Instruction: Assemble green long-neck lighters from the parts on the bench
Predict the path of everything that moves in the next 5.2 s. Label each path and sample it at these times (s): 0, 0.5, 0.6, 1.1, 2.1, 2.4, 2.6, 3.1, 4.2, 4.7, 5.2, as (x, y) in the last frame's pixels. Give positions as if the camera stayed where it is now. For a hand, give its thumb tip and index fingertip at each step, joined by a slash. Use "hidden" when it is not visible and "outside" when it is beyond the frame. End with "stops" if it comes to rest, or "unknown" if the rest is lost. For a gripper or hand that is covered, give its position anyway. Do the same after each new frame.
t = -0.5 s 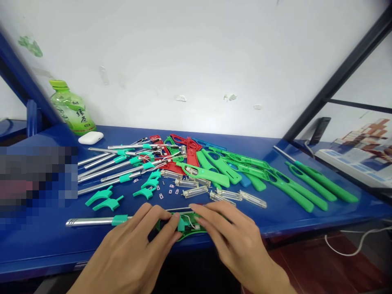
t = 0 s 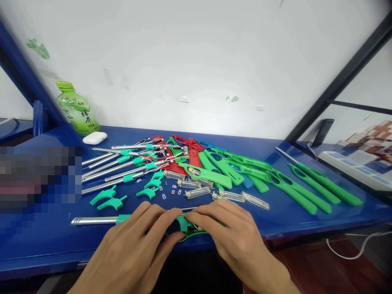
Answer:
clear plastic fuel tank: (219, 198) (219, 198) (219, 198) (219, 198) (198, 194) (201, 187) (207, 184) (213, 182) (194, 154) (202, 142) (215, 143)
small metal valve lever: hidden hidden hidden hidden hidden hidden hidden hidden (170, 160) (177, 160) (170, 152)
left hand: (176, 229)/(181, 213) (174, 225)/(181, 225) (174, 226)/(182, 226) (167, 223)/(178, 216) unknown
right hand: (204, 222)/(187, 217) (202, 217)/(186, 218) (204, 217)/(187, 218) (212, 179)/(205, 170) (196, 195)/(193, 192) (199, 185)/(198, 186) (201, 183)/(200, 184) (208, 176)/(200, 169) (171, 154)/(188, 174) (172, 145)/(190, 171) (167, 144)/(188, 173)

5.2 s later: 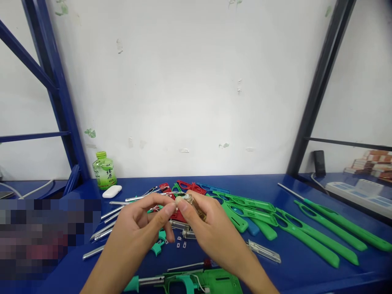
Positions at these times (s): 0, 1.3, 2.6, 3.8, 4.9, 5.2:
green lighter body with metal neck: (184, 282) (184, 282) (184, 282) (184, 282) (197, 284) (197, 284)
clear plastic fuel tank: (196, 206) (182, 207) (179, 209) (175, 207) (223, 271) (221, 273)
small metal valve lever: (176, 204) (166, 200) (168, 205) (168, 207) hidden hidden
left hand: (177, 197)/(175, 208) (169, 198)/(165, 198) (175, 206)/(166, 213) (175, 201)/(169, 214) (198, 258)/(202, 278) (194, 257)/(204, 274)
right hand: (173, 199)/(190, 223) (170, 208)/(165, 210) (177, 200)/(167, 201) (183, 200)/(169, 199) (221, 269)/(213, 262) (218, 271)/(212, 263)

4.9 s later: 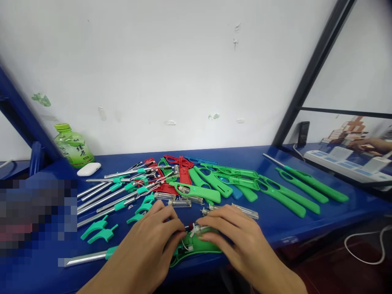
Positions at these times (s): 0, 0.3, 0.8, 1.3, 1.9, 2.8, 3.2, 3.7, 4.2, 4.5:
clear plastic fuel tank: (205, 234) (204, 236) (202, 236) (200, 237) (199, 237) (197, 237) stops
left hand: (182, 225)/(187, 240) (178, 225)/(188, 237) (179, 226)/(189, 234) (179, 231)/(189, 237) (180, 228)/(188, 236) (179, 233)/(189, 241) (178, 231)/(190, 240) (182, 235)/(191, 243) (178, 232)/(189, 239) (178, 235)/(191, 241)

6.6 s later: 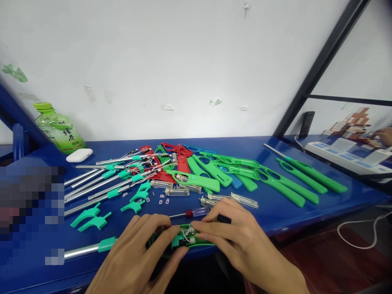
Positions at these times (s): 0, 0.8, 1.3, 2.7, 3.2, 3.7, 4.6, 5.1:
green lighter body with metal neck: (175, 239) (173, 235) (173, 235) (165, 238) hidden hidden (168, 239) (167, 236)
green lighter cover shell: (197, 180) (197, 180) (197, 180) (195, 176) (220, 180) (214, 187) (180, 200) (191, 212)
left hand: (173, 241)/(179, 230) (175, 242)/(186, 232) (175, 241)/(186, 237) (149, 235)/(165, 224) unknown
right hand: (199, 231)/(188, 231) (198, 230)/(196, 233) (197, 232)/(198, 234) (202, 183)/(194, 170) (225, 181)/(211, 177) (221, 190)/(208, 180) (190, 215)/(180, 194) (207, 228)/(193, 207)

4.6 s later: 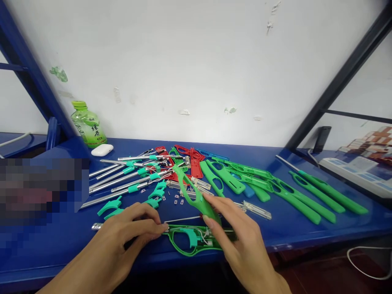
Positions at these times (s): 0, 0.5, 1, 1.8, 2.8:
green lighter cover shell: (199, 200) (211, 213) (202, 230) (202, 235) (203, 237)
left hand: (163, 221)/(166, 240) (164, 225)/(168, 235) (160, 239)/(160, 203) (170, 236)/(176, 226) (129, 251)/(142, 237)
right hand: (207, 216)/(199, 194) (224, 230)/(213, 208) (221, 245)/(204, 223) (225, 243)/(206, 227) (232, 242)/(208, 231)

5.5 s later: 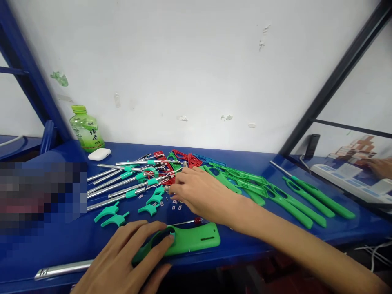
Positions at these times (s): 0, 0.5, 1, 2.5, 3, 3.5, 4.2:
small screwdriver with red and purple handle: (197, 220) (197, 220) (197, 220) (193, 210) (231, 182) (224, 198) (223, 195)
left hand: (157, 258)/(173, 239) (142, 254)/(177, 239) (145, 252)/(174, 235) (148, 253)/(173, 234) stops
right hand: (173, 198)/(173, 197) (168, 195)/(166, 199) (186, 195)/(185, 200) (207, 207)/(208, 205) (242, 165)/(233, 167) (236, 175)/(226, 182) (232, 171)/(223, 175)

